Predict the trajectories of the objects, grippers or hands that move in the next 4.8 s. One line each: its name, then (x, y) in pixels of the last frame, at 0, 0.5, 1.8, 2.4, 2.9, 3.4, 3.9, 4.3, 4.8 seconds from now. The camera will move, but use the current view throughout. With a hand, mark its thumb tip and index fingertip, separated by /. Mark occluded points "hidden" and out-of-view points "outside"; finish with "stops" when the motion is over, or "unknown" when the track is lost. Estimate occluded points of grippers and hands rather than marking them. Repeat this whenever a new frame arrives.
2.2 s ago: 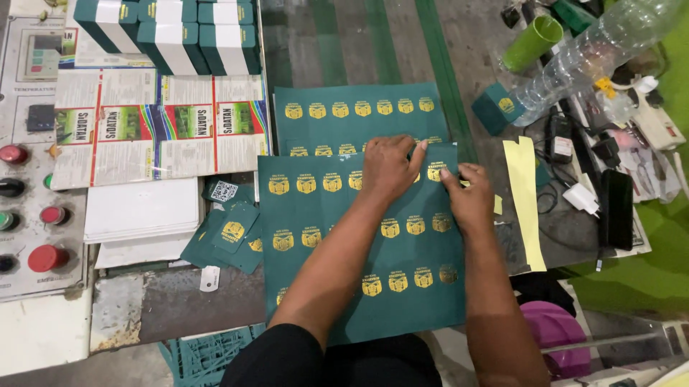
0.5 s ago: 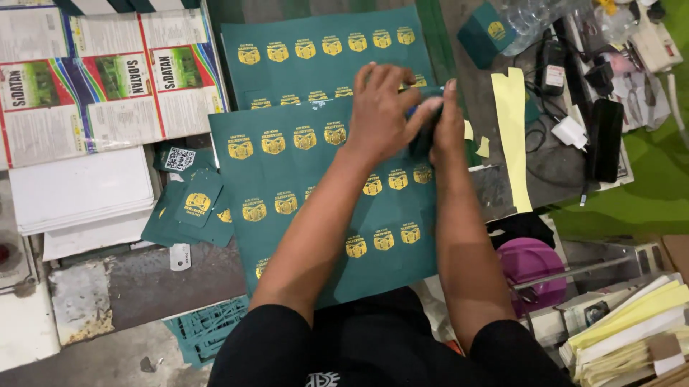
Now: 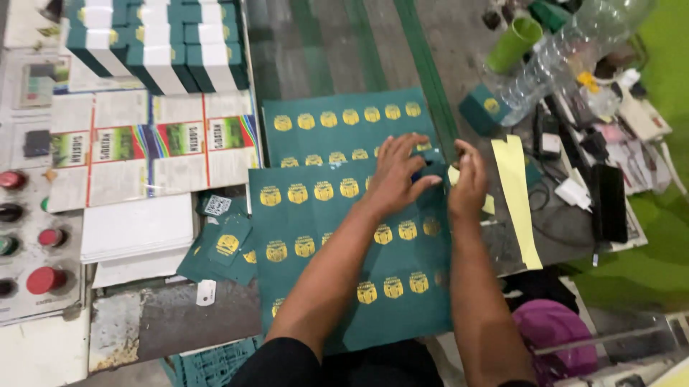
stack of green cards with gold logo: (434, 170) (432, 180) (422, 237) (431, 245) (415, 250) (409, 246) (421, 275) (419, 322) (394, 334)
left hand: (437, 182)/(422, 167) (417, 158)/(419, 153) (405, 151)/(408, 144) (415, 254)/(400, 215) (397, 260)/(389, 224) (382, 264)/(378, 227) (387, 278)/(387, 254) (377, 312)/(388, 286) (366, 301)/(373, 297)
right hand: (466, 155)/(458, 143) (429, 199)/(415, 162) (430, 239)/(430, 228) (424, 246)/(426, 228) (414, 263)/(422, 227) (421, 253)/(421, 223) (438, 294)/(432, 266) (441, 303)/(429, 296) (435, 319)/(415, 313)

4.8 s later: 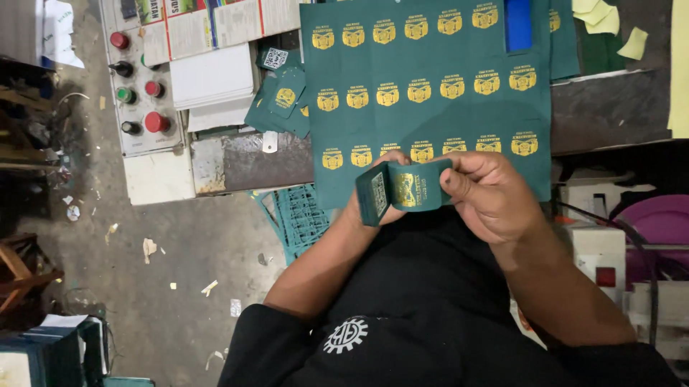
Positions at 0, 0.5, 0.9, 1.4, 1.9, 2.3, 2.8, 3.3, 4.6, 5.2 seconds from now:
stack of green cards with gold logo: (403, 188) (396, 191) (389, 194) (420, 173) (459, 120) outside outside outside stops
left hand: (392, 165)/(403, 163) (394, 174)/(404, 168) (388, 175)/(399, 170) (392, 168)/(402, 151) (437, 122)/(431, 85) outside outside outside outside outside
right hand: (449, 174)/(429, 169) (446, 182)/(434, 184) (443, 183)/(427, 183) (466, 157)/(453, 150) (490, 130)/(492, 105) outside outside (516, 13)/outside outside/(479, 14) outside

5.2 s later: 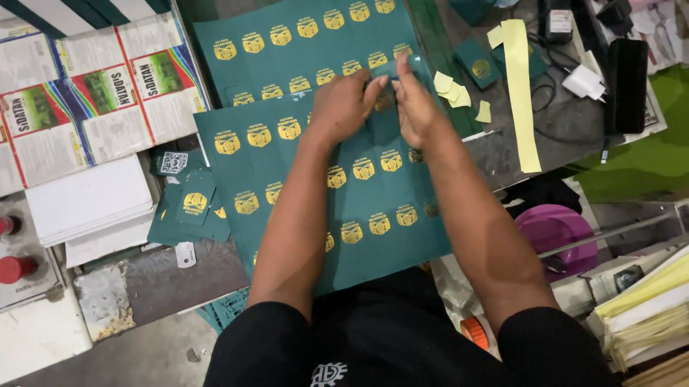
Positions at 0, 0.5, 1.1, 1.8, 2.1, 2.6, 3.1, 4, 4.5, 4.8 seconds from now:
stack of green cards with gold logo: (384, 110) (379, 100) (385, 114) (369, 215) (379, 231) (390, 290) (370, 311) (362, 324) (380, 240) (369, 202)
left hand: (386, 80)/(370, 89) (370, 65)/(362, 84) (367, 84)/(364, 88) (354, 228)/(344, 195) (353, 231)/(345, 207) (344, 277)/(357, 249) (350, 288)/(358, 268) (349, 279)/(369, 282) (345, 231)/(341, 207) (348, 213)/(345, 186)
right hand: (412, 55)/(375, 62) (430, 78)/(414, 71) (385, 119)/(391, 88) (376, 226)/(381, 186) (392, 236)/(392, 209) (416, 294)/(396, 264) (413, 308)/(390, 285) (410, 302)/(390, 302) (412, 267)/(405, 208) (391, 208)/(380, 185)

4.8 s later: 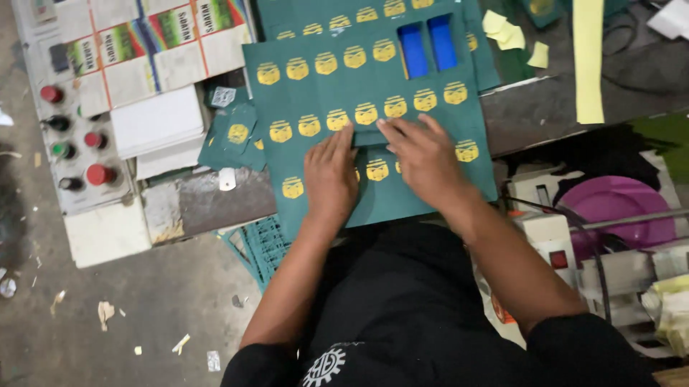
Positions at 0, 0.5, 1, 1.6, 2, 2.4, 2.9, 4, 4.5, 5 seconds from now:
stack of green cards with gold logo: (369, 138) (384, 139) (406, 120) (408, 117) (429, 115) (425, 115) outside outside outside outside
left hand: (352, 153)/(348, 123) (362, 143)/(341, 110) (382, 126)/(383, 117) (381, 119)/(381, 112) (408, 143)/(401, 130) (417, 145)/(414, 136) (355, 160)/(348, 145) (344, 169)/(337, 154) (350, 36)/(344, 13) (355, 18)/(346, 25)
right hand: (392, 147)/(379, 120) (404, 137)/(397, 108) (429, 127)/(421, 105) (435, 120)/(429, 98) (451, 114)/(443, 101) (440, 118)/(437, 99) outside (506, 12)/outside (463, 17)/outside (395, 62)/(405, 39)

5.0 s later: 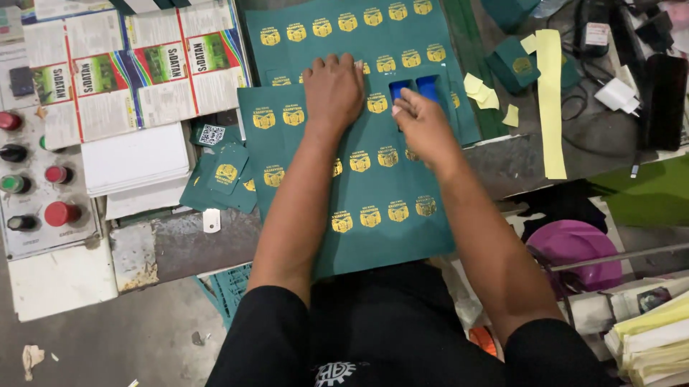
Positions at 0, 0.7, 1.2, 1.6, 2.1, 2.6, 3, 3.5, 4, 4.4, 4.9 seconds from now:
stack of green cards with gold logo: (378, 110) (378, 110) (377, 107) (372, 109) (380, 117) (379, 108) (381, 111) (384, 111) (388, 110) (381, 83) (370, 126)
left hand: (359, 65)/(348, 70) (352, 56)/(345, 69) (353, 53)/(347, 68) (350, 49)/(345, 65) (401, 85)/(370, 90) (384, 78)/(365, 87) (394, 84)/(376, 84) (398, 82)/(381, 83) (403, 102)/(393, 73) (377, 43)/(367, 48) (354, 82)/(360, 94)
right hand: (394, 110)/(401, 88) (382, 93)/(379, 91) (383, 64)/(373, 68) (395, 57)/(389, 95) (406, 58)/(384, 71) (391, 79)/(384, 97) (407, 101)/(395, 75) (404, 106)/(393, 75) (401, 108)/(390, 92) (397, 111)/(393, 99) (432, 94)/(421, 67)

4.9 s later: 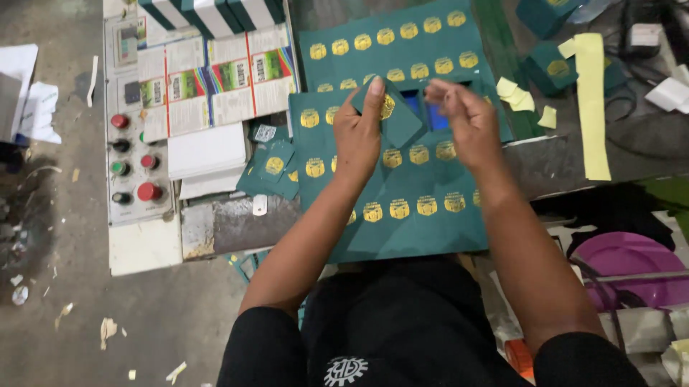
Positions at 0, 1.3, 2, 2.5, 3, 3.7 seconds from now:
stack of green cards with gold logo: (390, 113) (396, 188) (395, 245) (382, 260) (378, 265) (374, 266)
left hand: (379, 83)/(388, 97) (380, 202)/(378, 174) (365, 234)/(381, 220) (367, 245)/(379, 235) (363, 243)/(380, 240) (371, 245)/(381, 240)
right hand: (451, 96)/(440, 75) (414, 197)/(407, 166) (421, 240)/(410, 224) (415, 251)/(401, 240) (412, 251)/(400, 246) (411, 241)/(395, 240)

